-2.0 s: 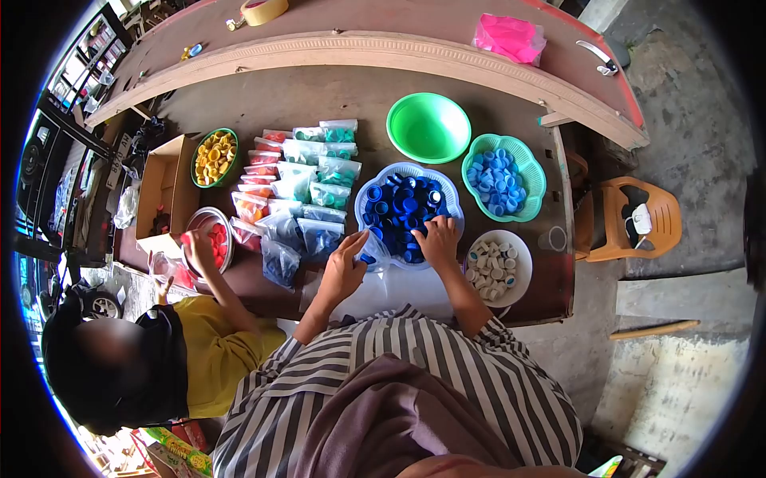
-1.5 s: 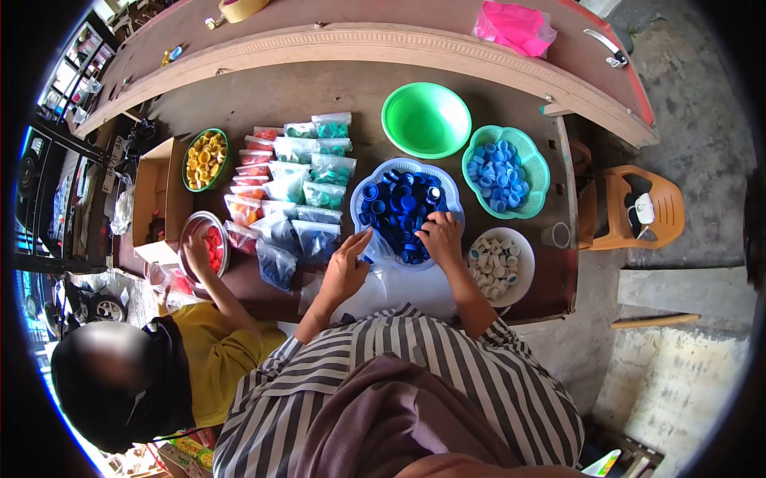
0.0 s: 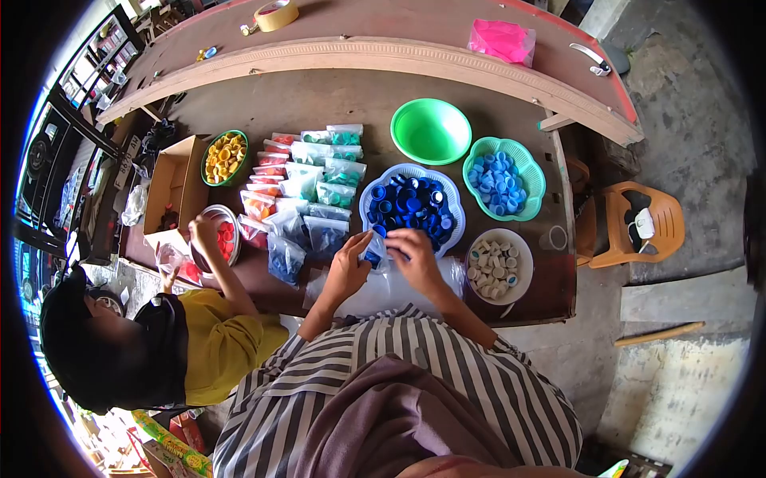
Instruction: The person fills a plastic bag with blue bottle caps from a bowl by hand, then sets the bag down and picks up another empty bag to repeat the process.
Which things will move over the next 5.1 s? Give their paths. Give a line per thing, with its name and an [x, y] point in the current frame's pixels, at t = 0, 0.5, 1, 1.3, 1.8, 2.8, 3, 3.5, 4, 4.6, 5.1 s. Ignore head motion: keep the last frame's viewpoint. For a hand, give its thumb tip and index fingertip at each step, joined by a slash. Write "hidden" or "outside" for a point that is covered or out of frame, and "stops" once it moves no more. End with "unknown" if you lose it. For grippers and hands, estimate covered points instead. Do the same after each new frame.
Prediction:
clear plastic bag: [376, 251] [379, 247] [382, 247] [379, 249] [378, 254] [370, 244] [372, 243] [374, 235] [367, 235] [356, 244] [358, 251]
dark blue bottle cap: hidden hidden hidden hidden hidden [413, 223] [415, 218] [375, 230] hidden hidden hidden
left hand: [362, 263]/[371, 234] [366, 259]/[376, 229] [368, 253]/[382, 225] [368, 259]/[379, 230] [367, 261]/[377, 230] [359, 254]/[368, 224] [361, 250]/[372, 222] [366, 246]/[375, 218] [352, 245]/[362, 216] [342, 255]/[350, 225] [344, 261]/[352, 229]
right hand: [389, 253]/[389, 245] [422, 225]/[428, 219] [422, 218]/[425, 208] [429, 212]/[427, 206] [421, 221]/[418, 214] [413, 222]/[418, 224] [422, 214]/[420, 222] [383, 240]/[385, 236] [426, 221]/[431, 219] [399, 250]/[389, 242] [416, 220]/[416, 209]

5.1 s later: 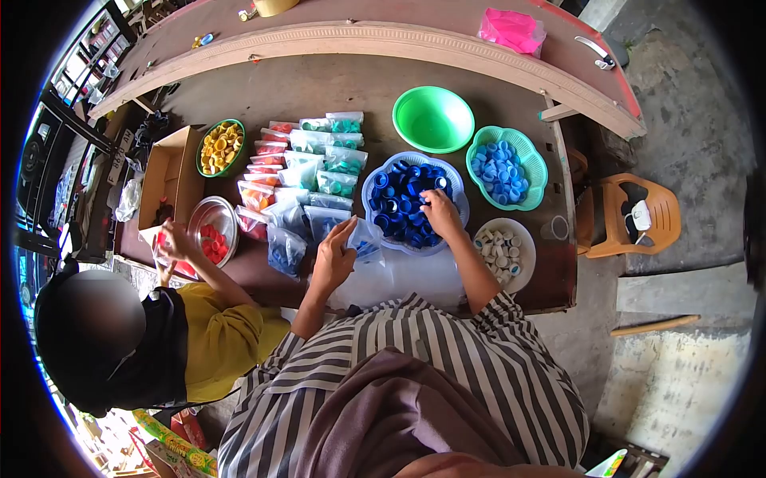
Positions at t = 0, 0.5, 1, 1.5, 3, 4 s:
clear plastic bag: [364, 241] [367, 239] [380, 235] [380, 225] [376, 247] [381, 233]
dark blue bottle cap: hidden [410, 205] [378, 239] hidden hidden hidden
left hand: [349, 252]/[357, 219] [354, 251]/[362, 218] [370, 244]/[382, 214] [364, 238]/[375, 208] [360, 260]/[372, 228] [368, 244]/[379, 212]
right hand: [419, 209]/[420, 198] [413, 208]/[414, 203] [390, 239]/[388, 231] [417, 223]/[417, 215] [415, 214]/[413, 210] [385, 239]/[382, 235]

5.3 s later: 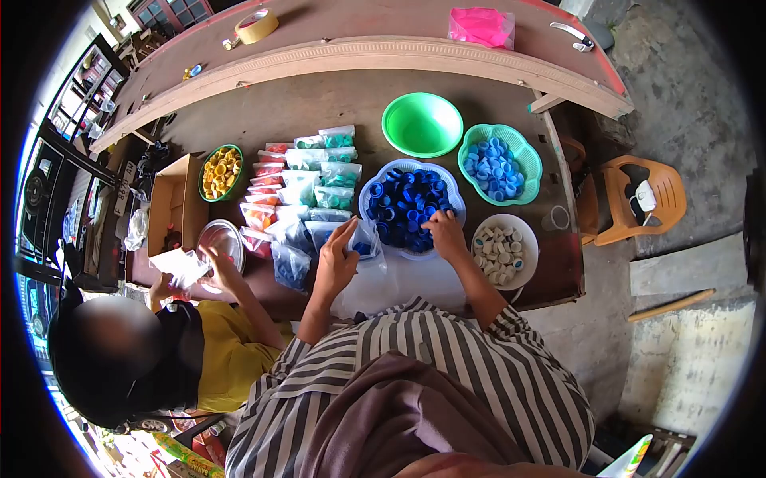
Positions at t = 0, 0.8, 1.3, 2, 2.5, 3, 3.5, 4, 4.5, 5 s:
clear plastic bag: [364, 241] [374, 243] [366, 240] [379, 229] [374, 228] [374, 237] [373, 246] [374, 249] [366, 247] [382, 235]
dark blue bottle cap: hidden hidden hidden hidden hidden hidden hidden hidden [417, 237] [383, 219]
left hand: [349, 254]/[358, 221] [361, 255]/[368, 222] [349, 251]/[361, 212] [361, 241]/[375, 204] [358, 239]/[368, 201] [358, 249]/[368, 212] [358, 258]/[367, 222] [358, 252]/[364, 218] [352, 258]/[356, 223] [368, 243]/[376, 209]
right hand: [430, 227]/[425, 226] [403, 225]/[404, 217] [432, 220]/[433, 217] [423, 205]/[419, 207] [413, 224]/[410, 216] [418, 251]/[420, 239] [421, 251]/[421, 238] [382, 256]/[382, 243] [416, 236]/[423, 229] [395, 223]/[393, 208]

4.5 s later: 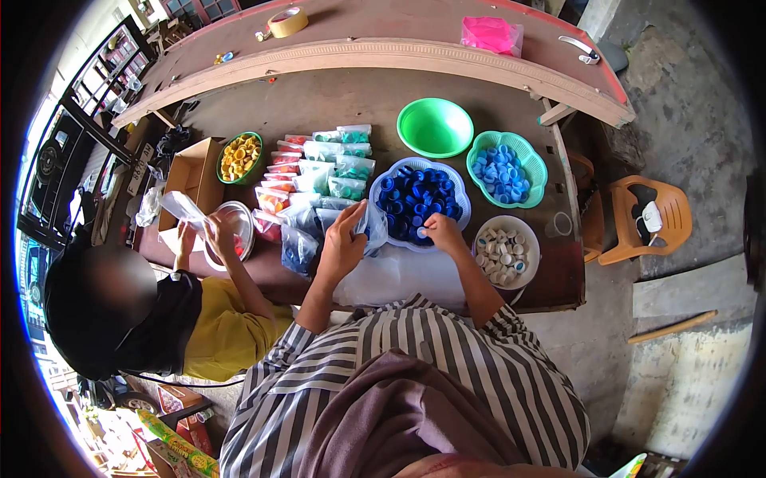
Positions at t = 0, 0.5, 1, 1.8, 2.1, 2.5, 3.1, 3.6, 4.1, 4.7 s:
clear plastic bag: [372, 227] [388, 217] [373, 209] [392, 238] [399, 253] [403, 262] [413, 227] [410, 205] [417, 183] [417, 215]
dark blue bottle cap: [423, 232] [391, 200] hidden hidden hidden hidden hidden hidden hidden hidden
left hand: [358, 237]/[365, 204] [374, 224]/[385, 193] [358, 219]/[365, 186] [375, 240]/[389, 217] [392, 273]/[386, 216] [391, 289]/[398, 261] [391, 245]/[397, 234] [390, 229]/[401, 225] [401, 195]/[409, 177] [392, 240]/[389, 240]
right hand: [422, 230]/[429, 224] [402, 205]/[401, 190] [426, 235]/[428, 230] [391, 247]/[397, 213] [407, 250]/[403, 218] [422, 250]/[424, 224] [475, 204]/[498, 157] [452, 146]/[453, 145] [433, 181]/[432, 175] [421, 246]/[422, 245]

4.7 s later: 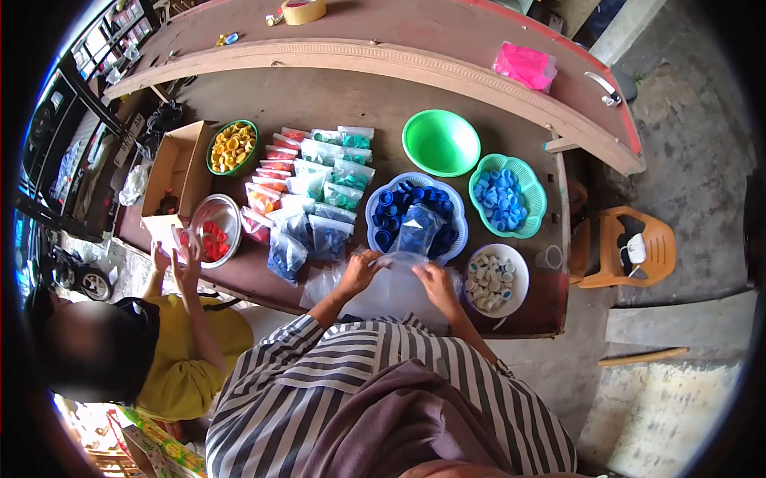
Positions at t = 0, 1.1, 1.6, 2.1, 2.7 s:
clear plastic bag: [414, 237] [412, 240] [414, 241] [423, 236] [324, 243]
left hand: [386, 260]/[383, 259] [388, 261]/[391, 253] [397, 240]/[396, 223] [414, 242]/[429, 229] [322, 232]/[321, 230]
right hand: [415, 270]/[416, 267] [419, 273]/[424, 267] [426, 256]/[438, 252] [433, 240]/[435, 242] [364, 284]/[364, 275]

